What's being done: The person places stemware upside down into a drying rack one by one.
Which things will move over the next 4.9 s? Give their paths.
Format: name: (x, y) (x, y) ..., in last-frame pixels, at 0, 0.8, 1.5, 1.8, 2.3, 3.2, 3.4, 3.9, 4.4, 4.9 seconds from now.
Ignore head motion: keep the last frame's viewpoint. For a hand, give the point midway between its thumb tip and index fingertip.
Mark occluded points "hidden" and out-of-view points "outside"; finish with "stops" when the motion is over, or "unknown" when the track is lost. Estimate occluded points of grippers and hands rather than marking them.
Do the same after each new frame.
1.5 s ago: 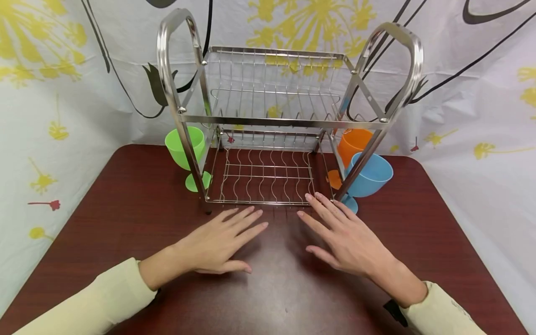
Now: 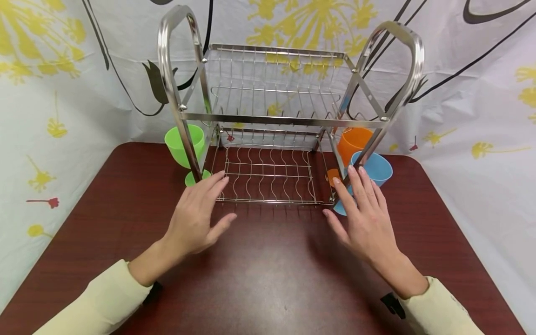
left hand: (235, 197) (217, 185) (204, 179) (193, 173) (191, 162) (192, 151) (192, 149) (193, 147) (194, 148) (195, 151)
right hand: (336, 196) (357, 184) (367, 178) (375, 175) (382, 172) stops

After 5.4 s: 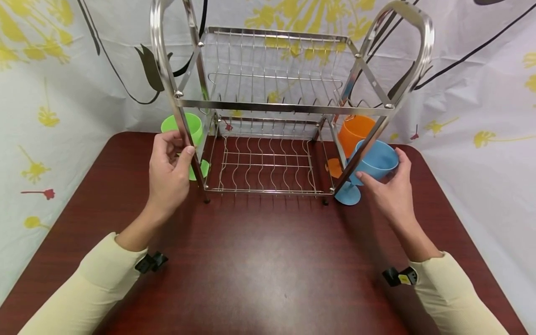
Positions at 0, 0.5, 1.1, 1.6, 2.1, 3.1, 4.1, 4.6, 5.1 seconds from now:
blue plastic goblet: (370, 167) (375, 167) (380, 167) (382, 171) (379, 176) (364, 185) (345, 181) (337, 180) (332, 178)
right hand: (385, 159) (389, 159) (396, 163) (400, 165) (397, 171) (382, 179) (362, 171) (353, 170) (348, 170)

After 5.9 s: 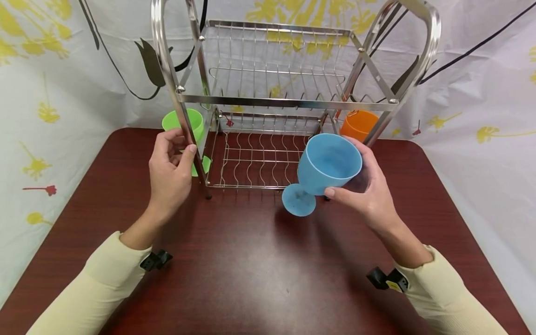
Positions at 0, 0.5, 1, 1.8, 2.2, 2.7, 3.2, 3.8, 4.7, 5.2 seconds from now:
blue plastic goblet: (325, 169) (320, 165) (319, 161) (316, 158) (311, 157) (305, 161) (299, 163) (292, 166) (284, 169) (282, 170)
left hand: (194, 139) (193, 140) (189, 140) (196, 148) (227, 156) (242, 155) (261, 158) (269, 156) (275, 159) (277, 163)
right hand: (340, 163) (333, 160) (332, 156) (326, 157) (320, 158) (313, 164) (305, 173) (294, 178) (282, 191) (282, 193)

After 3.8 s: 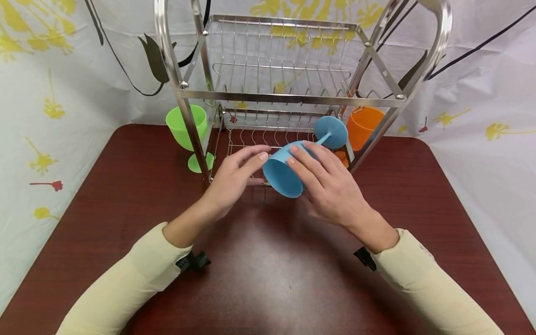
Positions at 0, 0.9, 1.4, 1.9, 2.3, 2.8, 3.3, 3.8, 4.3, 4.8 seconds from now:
blue plastic goblet: (296, 163) (288, 166) (286, 167) (287, 167) (285, 165) (284, 161) (283, 157) stops
left hand: (273, 153) (279, 156) (281, 160) (282, 161) (282, 160) (280, 157) (281, 156) (281, 157) (284, 159) (285, 161)
right hand: (298, 175) (285, 189) (286, 191) (288, 192) (296, 183) (305, 173) (311, 161) (309, 153) (303, 156) (299, 156)

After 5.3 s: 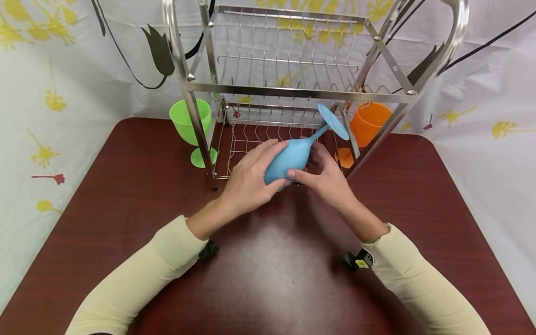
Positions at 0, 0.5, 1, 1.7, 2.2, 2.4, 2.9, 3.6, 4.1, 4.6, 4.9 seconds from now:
blue plastic goblet: (296, 154) (296, 154) (298, 153) (307, 149) (312, 146) (313, 145) (311, 145) (313, 141) (312, 137) stops
left hand: (292, 162) (293, 163) (291, 162) (279, 162) (264, 155) (257, 154) (240, 151) (218, 142) (204, 131) (206, 126) (207, 122)
right hand: (301, 154) (299, 155) (302, 154) (309, 149) (316, 148) (317, 148) (316, 147) (316, 141) (316, 138) (318, 132) (320, 132)

